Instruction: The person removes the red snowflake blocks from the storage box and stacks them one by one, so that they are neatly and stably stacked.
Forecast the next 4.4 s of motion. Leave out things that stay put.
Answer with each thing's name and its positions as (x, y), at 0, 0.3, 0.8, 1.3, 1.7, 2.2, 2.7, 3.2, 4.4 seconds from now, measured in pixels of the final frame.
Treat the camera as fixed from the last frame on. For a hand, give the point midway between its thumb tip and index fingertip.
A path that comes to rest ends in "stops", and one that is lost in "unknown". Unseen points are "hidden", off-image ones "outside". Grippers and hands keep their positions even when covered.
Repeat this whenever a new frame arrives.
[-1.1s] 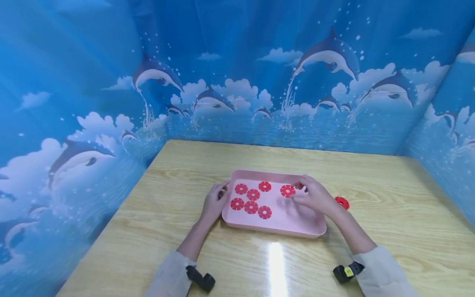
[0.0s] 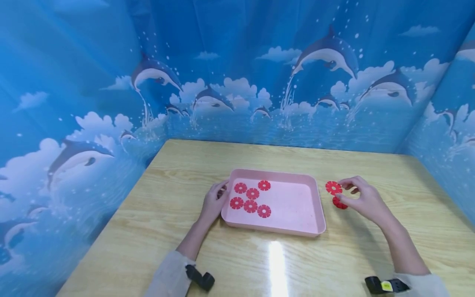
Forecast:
red snowflake block: (334, 188) (342, 192) (345, 196) (342, 199) (341, 200) (341, 201) (341, 200) hidden (340, 201)
right hand: (338, 190) (347, 194) (351, 198) (348, 201) stops

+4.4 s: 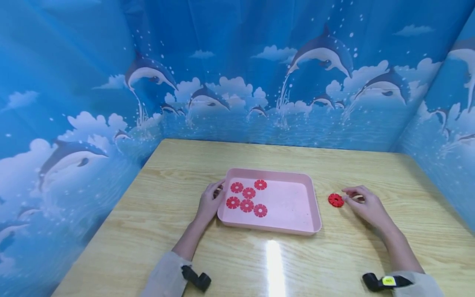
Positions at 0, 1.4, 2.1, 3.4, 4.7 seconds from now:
red snowflake block: (260, 185) (260, 185) (260, 184) (270, 184) (307, 187)
right hand: (343, 194) (265, 187) (263, 186) (273, 187) (313, 189)

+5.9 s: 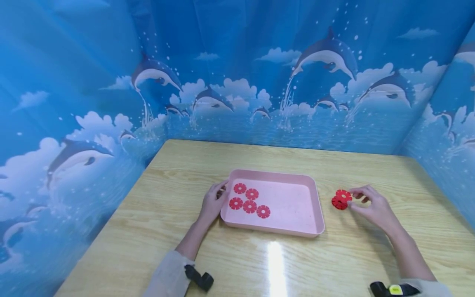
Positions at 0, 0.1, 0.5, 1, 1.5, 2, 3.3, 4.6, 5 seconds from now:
right hand: (349, 198) (349, 199) (347, 201) (346, 203) (345, 203) (345, 203) (346, 200) (256, 203) (252, 207)

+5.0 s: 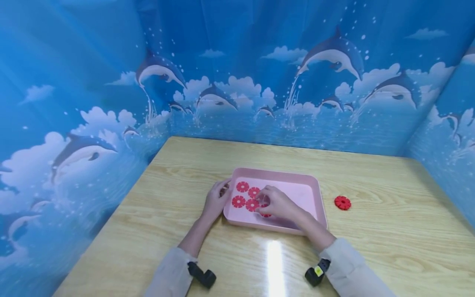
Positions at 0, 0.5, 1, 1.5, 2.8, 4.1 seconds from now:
red snowflake block: (252, 205) (252, 205) (252, 206) (254, 205) (287, 195) (339, 193)
right hand: (255, 206) (253, 209) (253, 208) (254, 207) (289, 197) (342, 194)

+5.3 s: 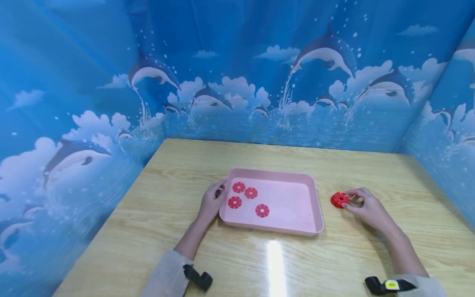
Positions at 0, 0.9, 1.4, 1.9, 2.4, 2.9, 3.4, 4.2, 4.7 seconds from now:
right hand: (344, 199) (343, 199) (342, 199) (342, 199) (342, 199) (342, 198) (342, 192) (288, 189) (250, 198)

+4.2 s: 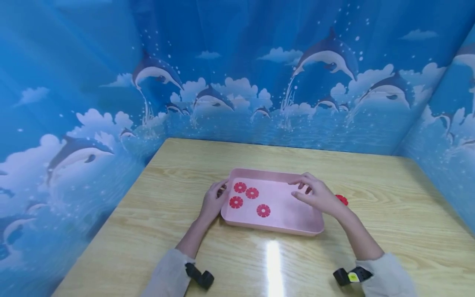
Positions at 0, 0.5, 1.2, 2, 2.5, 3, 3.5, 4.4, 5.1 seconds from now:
red snowflake block: (236, 202) (236, 202) (236, 202) (236, 203) (242, 199) (259, 195) (273, 194) (306, 190) (331, 190)
right hand: (290, 189) (252, 198) (238, 203) (236, 204) (242, 201) (260, 198) (275, 196) (309, 192) (333, 192)

